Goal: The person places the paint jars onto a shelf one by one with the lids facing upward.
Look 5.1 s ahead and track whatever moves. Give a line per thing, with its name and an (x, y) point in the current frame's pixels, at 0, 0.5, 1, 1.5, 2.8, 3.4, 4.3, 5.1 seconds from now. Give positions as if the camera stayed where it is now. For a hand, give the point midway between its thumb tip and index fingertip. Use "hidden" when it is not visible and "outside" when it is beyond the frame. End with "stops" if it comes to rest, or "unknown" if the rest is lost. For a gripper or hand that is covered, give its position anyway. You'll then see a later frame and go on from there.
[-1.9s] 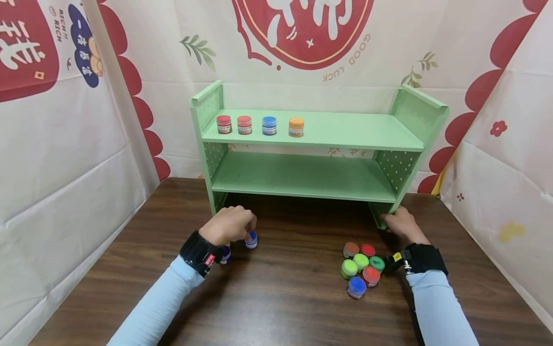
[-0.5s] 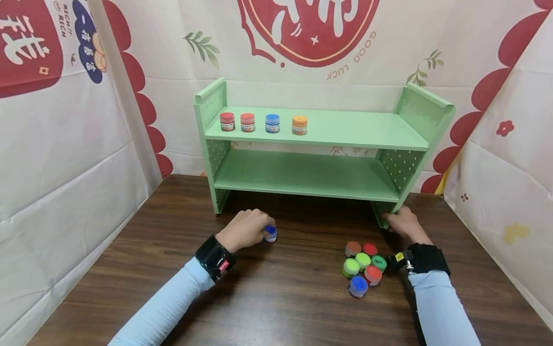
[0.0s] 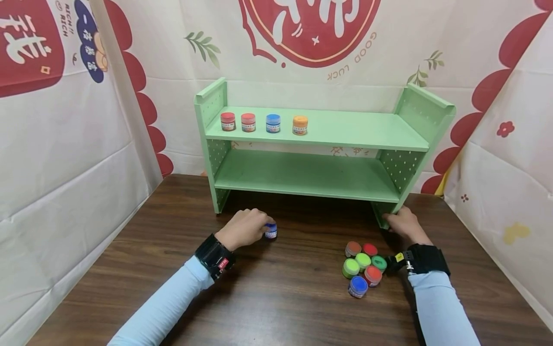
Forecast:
blue-violet lid paint jar: (270, 231) (272, 232) (272, 233) (275, 233) (313, 148) (325, 128) stops
left hand: (281, 228) (283, 230) (284, 232) (288, 232) (324, 148) (338, 125) (334, 131) (303, 204)

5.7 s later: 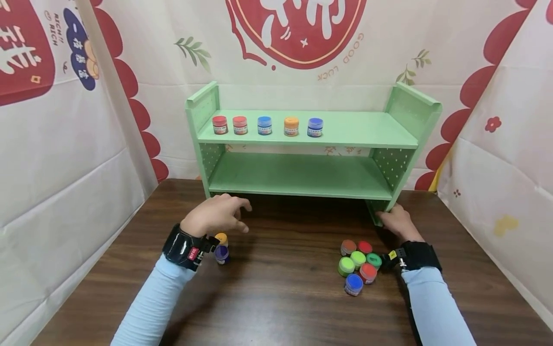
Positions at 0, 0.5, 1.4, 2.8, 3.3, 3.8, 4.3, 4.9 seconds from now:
yellow lid paint jar: (221, 240) (219, 240) (227, 238) (260, 236) (262, 236) (262, 235) (262, 234) (276, 215)
left hand: (259, 220) (237, 234) (240, 234) (270, 239) (274, 238) (275, 235) (275, 233) (289, 214)

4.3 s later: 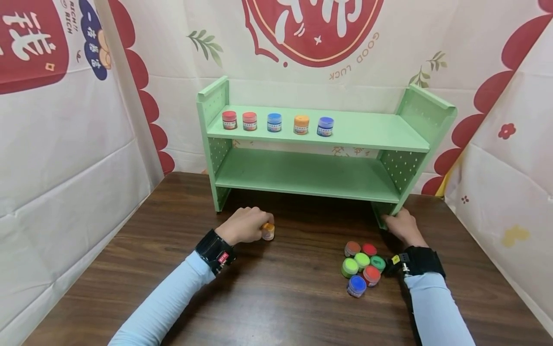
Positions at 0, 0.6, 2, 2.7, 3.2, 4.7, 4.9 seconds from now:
yellow lid paint jar: (268, 232) (282, 213) (347, 127) stops
left hand: (280, 231) (296, 213) (357, 126) (358, 124) (336, 162) (240, 235) (241, 237)

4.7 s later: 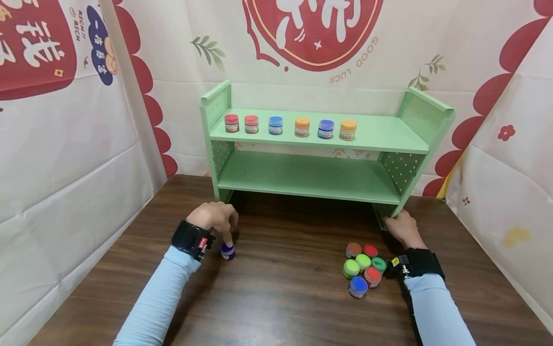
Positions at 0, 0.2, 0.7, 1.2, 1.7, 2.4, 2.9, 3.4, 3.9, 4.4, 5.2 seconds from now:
dark purple lid paint jar: (228, 251) (228, 251) (234, 250) (269, 247) (274, 249) (275, 234) stops
left hand: (242, 236) (243, 238) (249, 243) (282, 243) (287, 250) (286, 231) stops

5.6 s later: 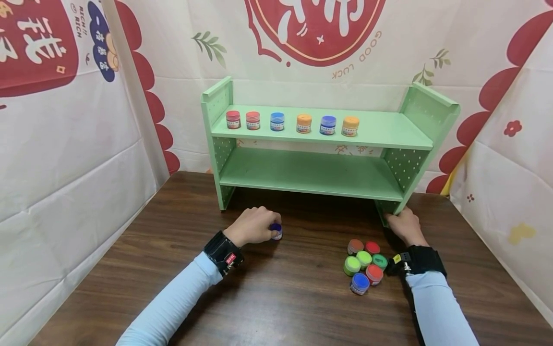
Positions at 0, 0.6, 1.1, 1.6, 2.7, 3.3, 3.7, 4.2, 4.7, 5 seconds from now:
dark purple lid paint jar: (276, 232) (276, 231) (276, 231) (276, 231) (277, 232) (276, 231) (276, 231) (284, 216) (333, 166) (367, 133)
left hand: (289, 230) (289, 231) (290, 231) (290, 231) (290, 231) (290, 232) (289, 230) (300, 214) (349, 165) (383, 132)

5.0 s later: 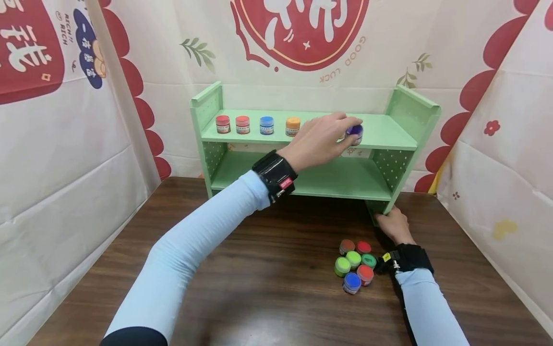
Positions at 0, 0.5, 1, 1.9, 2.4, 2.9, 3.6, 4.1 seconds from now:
brown lid paint jar: (347, 247) (347, 247) (347, 247) (347, 247) (347, 247) (347, 247) (346, 245) (345, 235)
left hand: (368, 133) (370, 129) (378, 128) (222, 163) (220, 174) (223, 187) (223, 193) (224, 193)
right hand: (387, 210) (387, 210) (387, 210) (385, 212) (386, 215) (385, 227) (352, 244) (351, 234)

